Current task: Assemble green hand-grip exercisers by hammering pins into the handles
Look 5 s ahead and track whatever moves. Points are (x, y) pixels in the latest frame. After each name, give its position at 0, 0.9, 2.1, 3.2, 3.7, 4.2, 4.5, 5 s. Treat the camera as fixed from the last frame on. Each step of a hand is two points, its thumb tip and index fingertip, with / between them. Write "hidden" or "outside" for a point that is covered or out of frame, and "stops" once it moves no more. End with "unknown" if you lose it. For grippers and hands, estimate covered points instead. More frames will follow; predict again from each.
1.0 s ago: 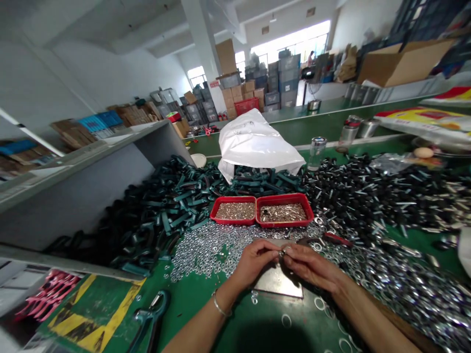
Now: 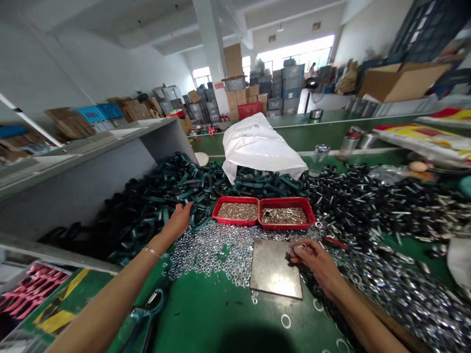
green T-shaped grip handle: (184, 208) (263, 255) (263, 250) (265, 252) (268, 257) (269, 258) (266, 257) (272, 270)
small steel spring: (299, 247) (285, 245) (259, 230) (255, 230) (259, 234) (261, 234) (263, 233) (271, 246)
black adjusting screw knob: hidden hidden hidden hidden hidden (280, 251) (279, 249) (279, 261)
left hand: (191, 216)/(194, 206) (269, 250)/(264, 242) (266, 232)/(271, 238) (262, 231)/(266, 235) (263, 232)/(267, 238) (266, 234)/(272, 240) (268, 235)/(273, 238) (276, 247)/(275, 251)
right hand: (296, 247)/(296, 244) (278, 244)/(282, 241) (285, 260)/(285, 259) (330, 227)/(325, 227) (331, 224)/(327, 219) (284, 256)/(278, 245) (279, 256)/(276, 251) (280, 255)/(280, 283)

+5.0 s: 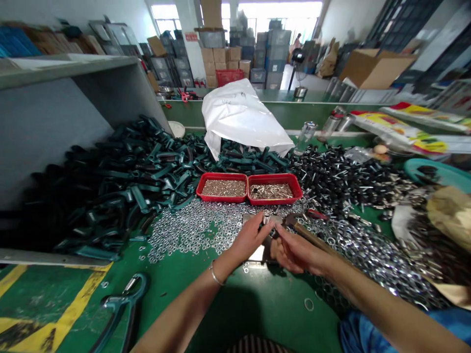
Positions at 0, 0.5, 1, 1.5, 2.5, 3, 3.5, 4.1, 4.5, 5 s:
wooden-handled claw hammer: (318, 242) (318, 242) (318, 242) (318, 242) (324, 234) (322, 241) (314, 242) (310, 235) (333, 236) (333, 236)
green T-shaped grip handle: (268, 242) (274, 236) (276, 248) (276, 246) (261, 232) (262, 232) (265, 235) (264, 232) (271, 235) (274, 253)
small steel spring: (265, 221) (263, 218) (270, 225) (272, 225) (275, 225) (273, 226) (273, 226) (274, 226) (285, 226) (283, 229)
black adjusting screw knob: (274, 233) (279, 235) (279, 239) (276, 240) (270, 241) (267, 242) (268, 243) hidden hidden hidden
left hand: (272, 221)/(269, 225) (271, 221)/(272, 222) (277, 224)/(276, 224) (274, 233)/(272, 234) (272, 198)/(274, 198) (262, 222)/(262, 225) (268, 224)/(264, 227) (272, 246)/(262, 212) (281, 238)/(272, 209) (246, 166)/(249, 162)
right hand: (276, 227)/(275, 253) (278, 239)/(277, 246) (284, 233)/(278, 252) (274, 245)/(277, 250) (313, 236)/(316, 237) (314, 245)/(315, 249) (307, 245)/(307, 250) (305, 236)/(301, 238) (281, 229)/(272, 238) (283, 229)/(275, 233)

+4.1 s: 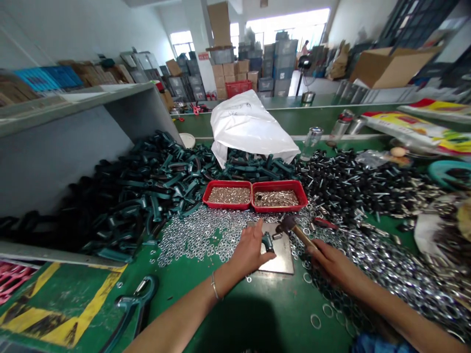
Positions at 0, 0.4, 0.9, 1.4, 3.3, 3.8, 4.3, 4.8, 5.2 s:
wooden-handled claw hammer: (311, 247) (330, 249) (330, 249) (330, 249) (330, 249) (330, 249) (330, 249) hidden hidden
green T-shaped grip handle: (266, 242) (273, 245) (277, 264) (278, 265) (277, 278) (264, 262) stops
green hooked grip handle: hidden hidden hidden (259, 170) (271, 249) (257, 246) (257, 246) (271, 238) (272, 237)
small steel spring: (277, 236) (288, 237) (286, 240) (284, 238) hidden (276, 243) stops
left hand: (274, 257)/(264, 221) (282, 248)/(273, 219) (249, 175)/(253, 171) (260, 171)/(264, 167) (290, 265)/(284, 240) (264, 201)/(265, 203) (268, 188)/(268, 187) (272, 241)/(269, 245) (272, 243)/(268, 243)
right hand: (309, 247)/(306, 250) (282, 240)/(274, 249) (285, 240)/(278, 243) (284, 240)/(281, 244) (282, 245)/(280, 242) (276, 200)/(276, 200) (277, 195)/(275, 196) (282, 210)/(277, 209) (282, 231)/(283, 237)

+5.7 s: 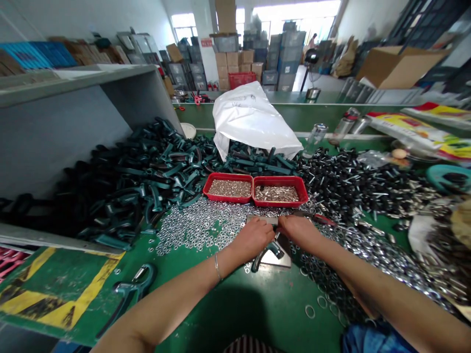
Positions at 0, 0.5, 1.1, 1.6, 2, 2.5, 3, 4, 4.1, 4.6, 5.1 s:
wooden-handled claw hammer: hidden (321, 236) (296, 249) (317, 258) stops
red-handled screwdriver: (327, 221) (327, 221) (327, 221) (328, 221) (326, 214) (286, 216) (280, 223) (281, 222) (279, 226) (286, 218) (272, 207)
green T-shaped grip handle: (263, 254) (272, 248) (272, 247) (264, 248) stops
green hooked grip handle: (271, 230) (270, 231) (264, 234) (280, 243) (279, 242) (279, 245) stops
small steel spring: (277, 235) hidden hidden (265, 226) stops
left hand: (277, 241)/(271, 239) (271, 251)/(274, 232) (269, 248)/(257, 217) (263, 233)/(259, 217) (271, 240)/(269, 230) (269, 242)/(264, 228) stops
right hand: (282, 228)/(283, 228) (314, 236)/(318, 236) (293, 248)/(294, 252) (336, 232)/(336, 230) (331, 219)/(332, 220) (277, 217)/(279, 217) (270, 224)/(274, 225) (272, 225)/(276, 225) (270, 226)/(274, 226) (278, 219)/(281, 220) (264, 214)/(268, 216)

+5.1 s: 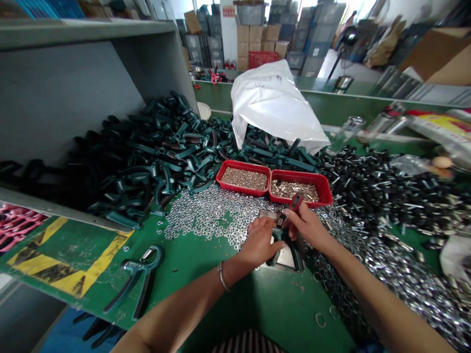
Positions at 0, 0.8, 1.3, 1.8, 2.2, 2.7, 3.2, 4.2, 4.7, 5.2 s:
wooden-handled claw hammer: (352, 274) (352, 274) (352, 274) (352, 274) (352, 274) (352, 274) (352, 274) (352, 274) (358, 278) (366, 268)
red-handled screwdriver: (294, 206) (305, 217) (357, 206) (356, 226) (356, 236) stops
left hand: (284, 245)/(279, 228) (284, 244)/(279, 227) (282, 244)/(282, 228) (235, 176)/(237, 176) (235, 172)/(237, 172) (270, 219)/(271, 220) (288, 234)/(286, 233) (284, 231)/(280, 233) (286, 237)/(286, 236) unknown
right hand: (284, 213)/(287, 215) (294, 222)/(294, 222) (334, 214)/(330, 216) (281, 187)/(282, 191) (256, 179)/(257, 181) (275, 188)/(273, 191) (318, 243)/(316, 246) (291, 239)/(284, 236) (343, 274)/(342, 270) (349, 269)/(349, 282)

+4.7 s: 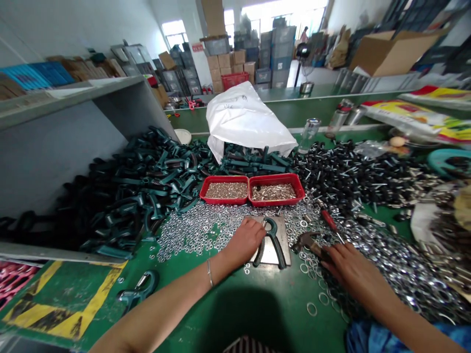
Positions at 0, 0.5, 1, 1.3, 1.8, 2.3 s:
wooden-handled claw hammer: (325, 258) (318, 246) (282, 235) (305, 238) (316, 245) (313, 244)
right hand: (322, 258)/(322, 255) (317, 251)/(322, 263) (284, 237)/(289, 243) (300, 237)/(300, 249) (306, 240)/(304, 251) (305, 241)/(304, 253)

